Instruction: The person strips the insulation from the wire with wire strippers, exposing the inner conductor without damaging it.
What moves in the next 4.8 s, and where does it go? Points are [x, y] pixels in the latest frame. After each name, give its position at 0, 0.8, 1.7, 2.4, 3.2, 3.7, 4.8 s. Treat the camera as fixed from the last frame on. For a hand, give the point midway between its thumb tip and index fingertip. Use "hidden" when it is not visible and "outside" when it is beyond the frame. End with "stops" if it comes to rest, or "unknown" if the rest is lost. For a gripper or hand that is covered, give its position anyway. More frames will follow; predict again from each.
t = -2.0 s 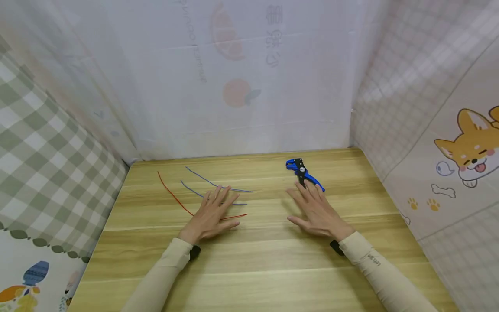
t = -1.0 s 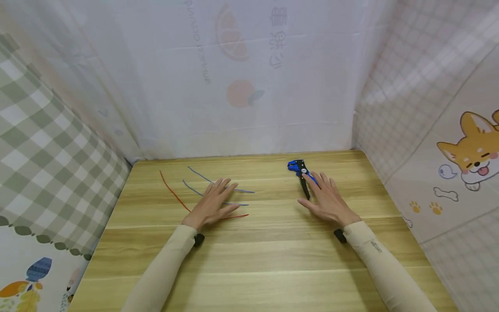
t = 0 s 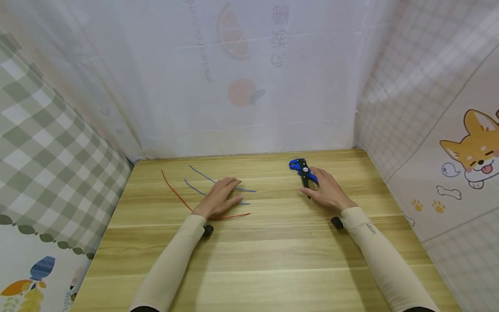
blue and black wire stripper: [305, 172] [305, 172] [308, 179] [311, 180] [316, 177] [314, 176] [303, 183]
blue wire: [216, 183] [221, 183] [223, 182] [229, 178] [230, 175] [229, 178] [229, 185]
left hand: [246, 190] [247, 191] [247, 186] [251, 180] [250, 172] [249, 175] [249, 181]
right hand: [311, 178] [312, 180] [314, 185] [318, 190] [314, 186] [309, 185] [297, 191]

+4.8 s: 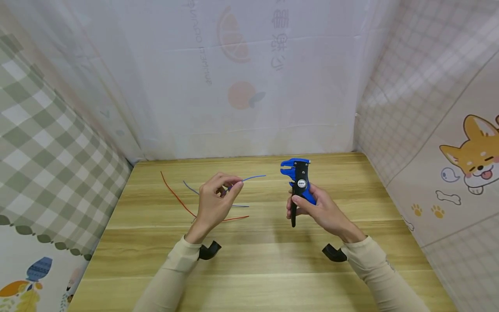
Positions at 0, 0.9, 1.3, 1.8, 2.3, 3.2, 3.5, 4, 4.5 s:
blue and black wire stripper: [301, 186] [300, 191] [301, 194] [298, 196] stops
left hand: [247, 184] [248, 181] [249, 182] [252, 183] [255, 184] stops
right hand: [296, 194] [297, 207] [296, 212] [293, 212] [290, 213] stops

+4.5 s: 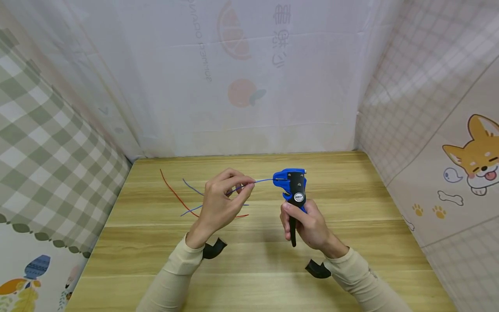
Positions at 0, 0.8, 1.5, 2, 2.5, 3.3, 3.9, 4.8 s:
blue and black wire stripper: [298, 199] [301, 197] [314, 191] [313, 192] [315, 193] [315, 195] [314, 196] [312, 197]
blue wire: [235, 189] [236, 189] [222, 187] [226, 182] [232, 180] [235, 178] [237, 181] [230, 182]
left hand: [259, 185] [259, 185] [246, 180] [248, 178] [252, 179] [255, 180] stops
right hand: [290, 215] [293, 214] [306, 205] [304, 204] [306, 204] [307, 208] stops

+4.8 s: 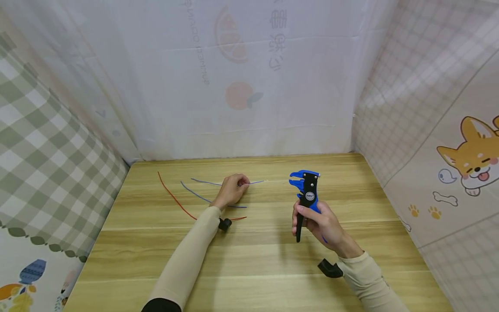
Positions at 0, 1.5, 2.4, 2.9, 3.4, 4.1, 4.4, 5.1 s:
left hand: [253, 185] [254, 187] [253, 184] [247, 187] [239, 193] [229, 204] [229, 206] [229, 208]

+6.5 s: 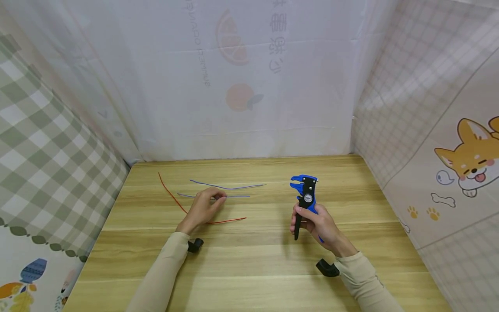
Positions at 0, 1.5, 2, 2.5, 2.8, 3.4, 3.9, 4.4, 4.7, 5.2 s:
blue and black wire stripper: [307, 201] [301, 205] [299, 207] [295, 209] [293, 209] stops
blue wire: [214, 198] [223, 190] [226, 189] [226, 189] [228, 189] [232, 189] [235, 190] stops
left hand: [230, 199] [244, 188] [246, 188] [246, 188] [248, 188] [251, 188] [252, 189] stops
right hand: [301, 212] [294, 216] [291, 220] [287, 221] [285, 222] stops

